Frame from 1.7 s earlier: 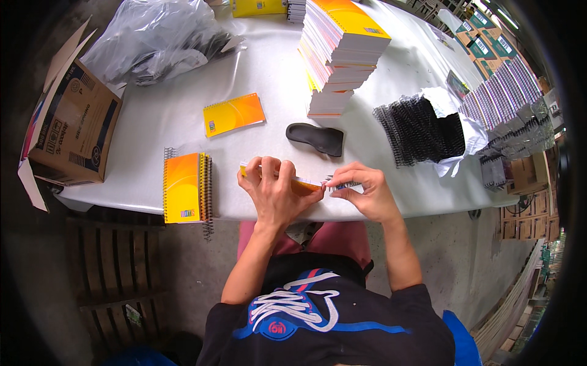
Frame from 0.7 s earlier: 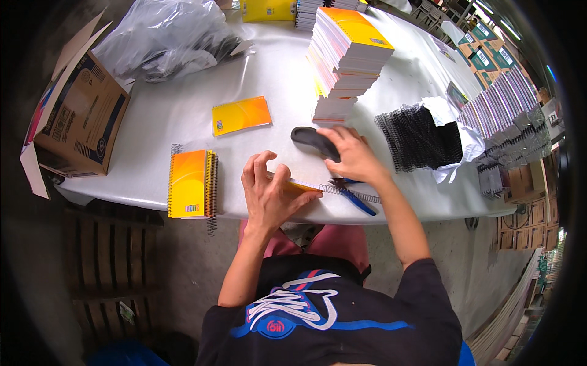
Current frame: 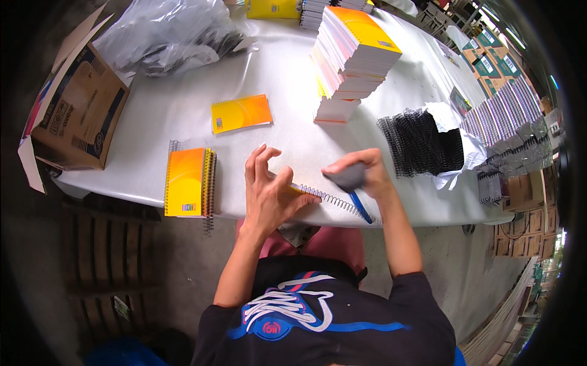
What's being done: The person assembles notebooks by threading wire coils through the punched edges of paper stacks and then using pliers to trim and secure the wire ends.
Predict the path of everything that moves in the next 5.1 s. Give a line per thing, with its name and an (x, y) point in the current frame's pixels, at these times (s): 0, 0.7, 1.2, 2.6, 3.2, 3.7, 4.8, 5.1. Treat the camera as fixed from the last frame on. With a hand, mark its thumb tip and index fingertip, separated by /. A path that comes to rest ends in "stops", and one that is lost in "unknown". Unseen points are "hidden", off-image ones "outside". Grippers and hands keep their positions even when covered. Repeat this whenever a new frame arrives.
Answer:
black rubber sole-shaped pad: (349, 177) (328, 174) (291, 183) (328, 143) stops
blue-handled pliers: (360, 205) (360, 205) (360, 205) (304, 225) (372, 196) stops
yellow-orange notebook: (293, 189) (294, 190) (295, 190) (282, 161) (256, 181) (185, 151) (184, 180) (184, 180)
black wire coil: (332, 199) (325, 197) (309, 192) (294, 155) (250, 159) hidden (201, 184) (201, 184)
yellow-orange notebook: (364, 28) (364, 28) (364, 28) (364, 28) (364, 28) (364, 28) (364, 28) (376, 29)
left hand: (315, 198)/(286, 181) (309, 197)/(264, 161) (309, 198)/(261, 160) (287, 181)/(232, 165) (201, 204)/(189, 192) (153, 220)/(145, 209) (177, 205)/(159, 192) (230, 195)/(210, 180)
right hand: (341, 180)/(332, 168) (317, 177)/(308, 168) (301, 180)/(289, 168) (321, 216)/(291, 217) (302, 178)/(302, 152) (165, 189)/(140, 189) (363, 9)/(389, 3) (371, 34)/(385, 35)

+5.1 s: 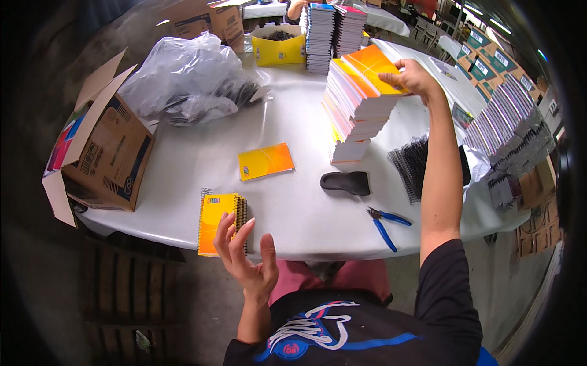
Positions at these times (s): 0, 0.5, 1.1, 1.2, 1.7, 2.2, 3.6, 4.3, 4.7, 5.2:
black rubber sole-shaped pad: (346, 182) (346, 182) (346, 182) (346, 182) (346, 182) (346, 182) (369, 223) (341, 222) (351, 212) (321, 213)
yellow-orange notebook: (376, 70) (327, 182) (317, 212) (315, 215) (313, 215) (315, 213) (320, 214) (320, 218) stops
black wire coil: hidden hidden hidden (400, 171) (366, 213) (363, 208) (347, 218) (352, 227) (350, 223) (343, 226)
left hand: (266, 235)/(248, 223) (319, 196)/(304, 172) (345, 216)/(323, 206) (344, 216)/(321, 206) (341, 218)/(320, 207) (345, 219)/(320, 206) (339, 223)/(314, 209) (336, 226)/(309, 204) (337, 223)/(298, 192) (337, 228)/(298, 192)
right hand: (373, 75)/(385, 73) (347, 203)/(360, 163) (416, 157)/(412, 143) (412, 159)/(406, 143) (355, 212)/(350, 205) (352, 211)/(353, 210) (363, 212)/(348, 209) (352, 208)/(339, 203) (346, 204)/(334, 199) (331, 203)/(320, 196)

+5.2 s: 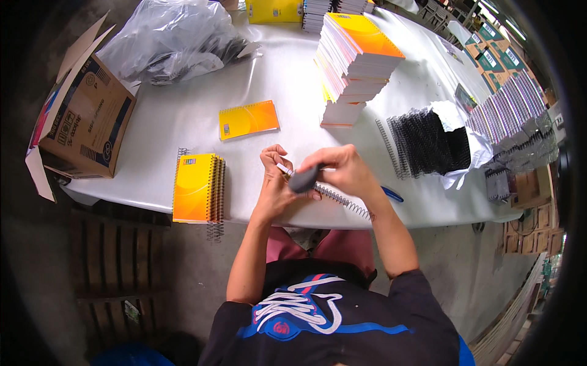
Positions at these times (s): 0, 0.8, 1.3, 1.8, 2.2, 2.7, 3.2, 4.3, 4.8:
black rubber sole-shaped pad: (305, 178) (311, 159) (337, 133) stops
blue-handled pliers: (385, 195) (385, 195) (376, 196) (390, 179) (339, 196) (330, 211) (365, 197) (378, 195) (378, 195)
yellow-orange notebook: (307, 188) (318, 189) (316, 165) (321, 177) (322, 173) (311, 160) (287, 177) (193, 189) (192, 188)
black wire coil: (330, 194) (330, 188) (319, 160) (318, 161) (326, 162) (321, 157) (289, 156) (214, 195) (211, 193)
left hand: (324, 196)/(283, 154) (326, 192)/(286, 154) (306, 172)/(299, 166) (298, 172)/(292, 167) (307, 175)/(294, 172) (307, 185)/(302, 178) (267, 186)/(236, 178) (169, 215)/(166, 200) (164, 237)/(132, 230)
right hand: (319, 168)/(306, 159) (322, 155)/(310, 147) (370, 207)/(383, 184) (375, 183)/(386, 155) (333, 210)/(329, 184) (325, 222)/(320, 193) (354, 204)/(365, 179) (208, 159)/(201, 133) (390, 40)/(401, 41)

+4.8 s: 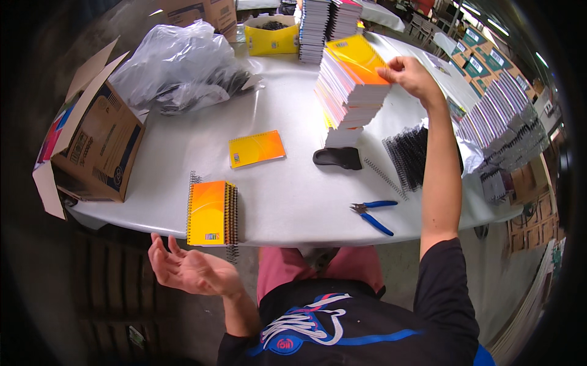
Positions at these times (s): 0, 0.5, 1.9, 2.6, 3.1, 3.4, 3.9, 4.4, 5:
black rubber sole-shaped pad: (338, 157) (338, 157) (338, 157) (338, 157) (346, 205) (349, 202) (341, 199) (342, 190) (312, 188)
yellow-orange notebook: (358, 59) (316, 207) (307, 211) (313, 213) (314, 217) (316, 218) (314, 217) (317, 212) (320, 214)
black wire coil: (386, 178) (386, 178) (360, 209) (362, 216) (356, 220) (357, 225) (349, 220) (346, 216) (332, 215)
left hand: (188, 254)/(156, 248) (331, 212)/(319, 198) (339, 210)/(319, 205) (336, 219)/(314, 204) (338, 223)/(314, 211) (336, 225)/(313, 213) (329, 223)/(305, 206) (333, 216)/(288, 188) (333, 221)/(290, 191)
right hand: (378, 68)/(388, 68) (339, 215)/(334, 196) (351, 211)/(340, 204) (351, 182)/(342, 170) (364, 206)/(353, 200) (358, 210)/(351, 204) (345, 202)/(339, 194) (336, 194)/(330, 186) (323, 186)/(316, 181)

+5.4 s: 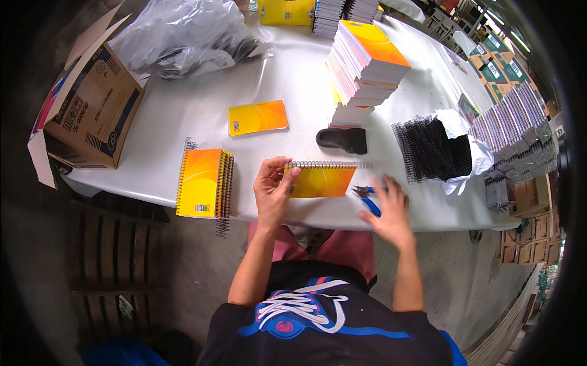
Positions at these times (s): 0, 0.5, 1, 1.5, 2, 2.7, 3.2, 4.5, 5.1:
blue-handled pliers: (370, 198) (336, 193) (327, 222) (385, 194) stops
yellow-orange notebook: (319, 181) (302, 170) (307, 156) (283, 170) (221, 114) (207, 182) (203, 179) stops
black wire coil: (327, 165) (321, 152) (320, 149) (287, 143) (228, 145) (232, 195) (222, 186) stops
yellow-orange notebook: (376, 43) (376, 43) (376, 43) (376, 43) (376, 43) (376, 43) (376, 43) (331, 189) (320, 210)
loose yellow-orange cover sheet: hidden hidden hidden hidden hidden hidden hidden (391, 110) (379, 112)
left hand: (298, 170)/(287, 160) (301, 177)/(254, 154) (302, 183)/(276, 179) (244, 185)/(237, 171) (155, 222)/(150, 208) (181, 201)/(183, 189) (142, 228)/(139, 214) (334, 193)/(345, 182) (317, 210)/(330, 204)
right hand: (370, 200)/(380, 173) (328, 208)/(329, 183) (341, 209)/(313, 200) (353, 185)/(362, 158) (215, 98)/(208, 78) (200, 156)/(199, 144) (391, 36)/(409, 28) (354, 200)/(355, 186) (370, 117)/(385, 101)

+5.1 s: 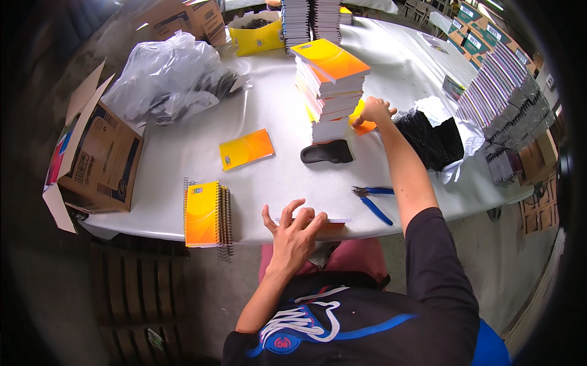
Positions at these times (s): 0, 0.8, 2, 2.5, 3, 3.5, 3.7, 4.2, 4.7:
yellow-orange notebook: (316, 226) (320, 225) (304, 216) (304, 217) (299, 216) (304, 215) (307, 214) (309, 214) (311, 218)
loose yellow-orange cover sheet: (362, 119) (319, 196) hidden hidden hidden hidden hidden hidden hidden
black wire coil: hidden hidden hidden hidden (355, 205) (362, 219) (360, 212) (356, 215) (358, 219)
left hand: (312, 226)/(323, 219) (319, 231)/(325, 223) (339, 213)/(311, 207) (334, 214)/(307, 208) (330, 212)/(307, 210) (337, 215)/(308, 207) (338, 214)/(308, 208) (336, 218)/(308, 206) (331, 222)/(305, 212)
right hand: (356, 126)/(368, 106) (332, 206)/(332, 177) (370, 156)/(376, 139) (397, 128)/(388, 116) (346, 210)/(336, 198) (344, 217)/(334, 201) (347, 216)/(342, 206) (349, 211)/(340, 200) (344, 155)/(332, 141)

